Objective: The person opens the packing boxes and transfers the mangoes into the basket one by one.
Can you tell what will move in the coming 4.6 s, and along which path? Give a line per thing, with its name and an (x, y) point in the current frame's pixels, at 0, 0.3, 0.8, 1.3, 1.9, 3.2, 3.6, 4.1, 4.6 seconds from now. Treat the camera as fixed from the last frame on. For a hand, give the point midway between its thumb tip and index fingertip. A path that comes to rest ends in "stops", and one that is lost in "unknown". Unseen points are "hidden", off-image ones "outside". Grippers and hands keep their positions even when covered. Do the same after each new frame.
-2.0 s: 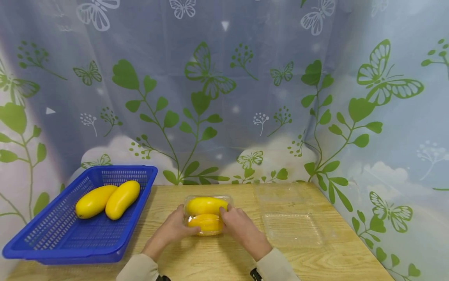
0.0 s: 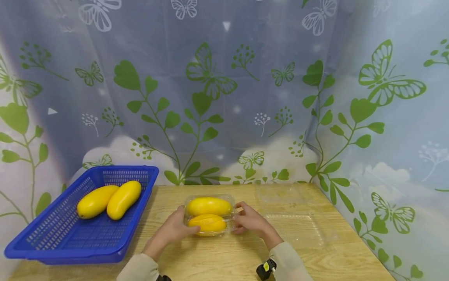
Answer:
left hand: (193, 211) (193, 212) (196, 211) (195, 214) (194, 214) (195, 215) (194, 215) (191, 212) (186, 201)

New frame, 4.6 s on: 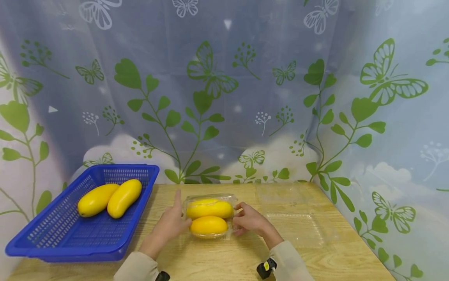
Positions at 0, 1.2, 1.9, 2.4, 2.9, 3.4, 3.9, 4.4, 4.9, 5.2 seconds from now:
left hand: (187, 200) (190, 208) (191, 205) (199, 210) (204, 209) (206, 209) (206, 207) stops

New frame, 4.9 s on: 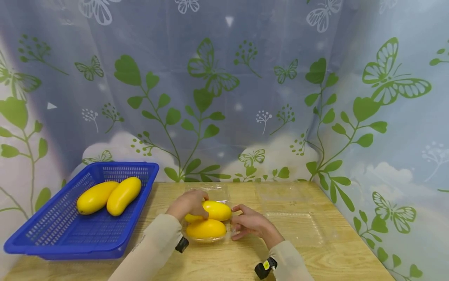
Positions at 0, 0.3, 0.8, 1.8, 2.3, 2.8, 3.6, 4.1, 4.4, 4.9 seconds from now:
left hand: (209, 206) (209, 206) (210, 205) (210, 205) (210, 204) (209, 204) (214, 204) (220, 206) (220, 206) (217, 195)

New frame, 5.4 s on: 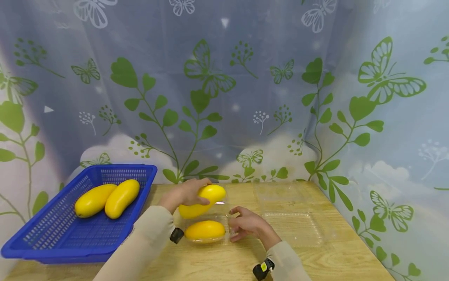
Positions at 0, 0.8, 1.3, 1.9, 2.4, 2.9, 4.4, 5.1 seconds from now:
long yellow mango: (204, 201) (197, 199) (191, 201) (186, 198) (178, 196) (170, 195) (148, 192) (134, 195)
left hand: (212, 192) (206, 189) (202, 191) (197, 187) (190, 186) (183, 183) (163, 178) (149, 181)

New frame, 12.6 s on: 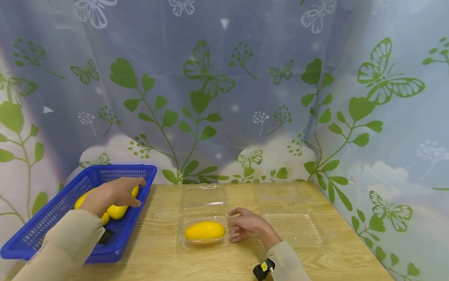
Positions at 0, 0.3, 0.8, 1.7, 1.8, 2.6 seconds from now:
left hand: (147, 193) (163, 197) (181, 204) (195, 212) (196, 212) (208, 219)

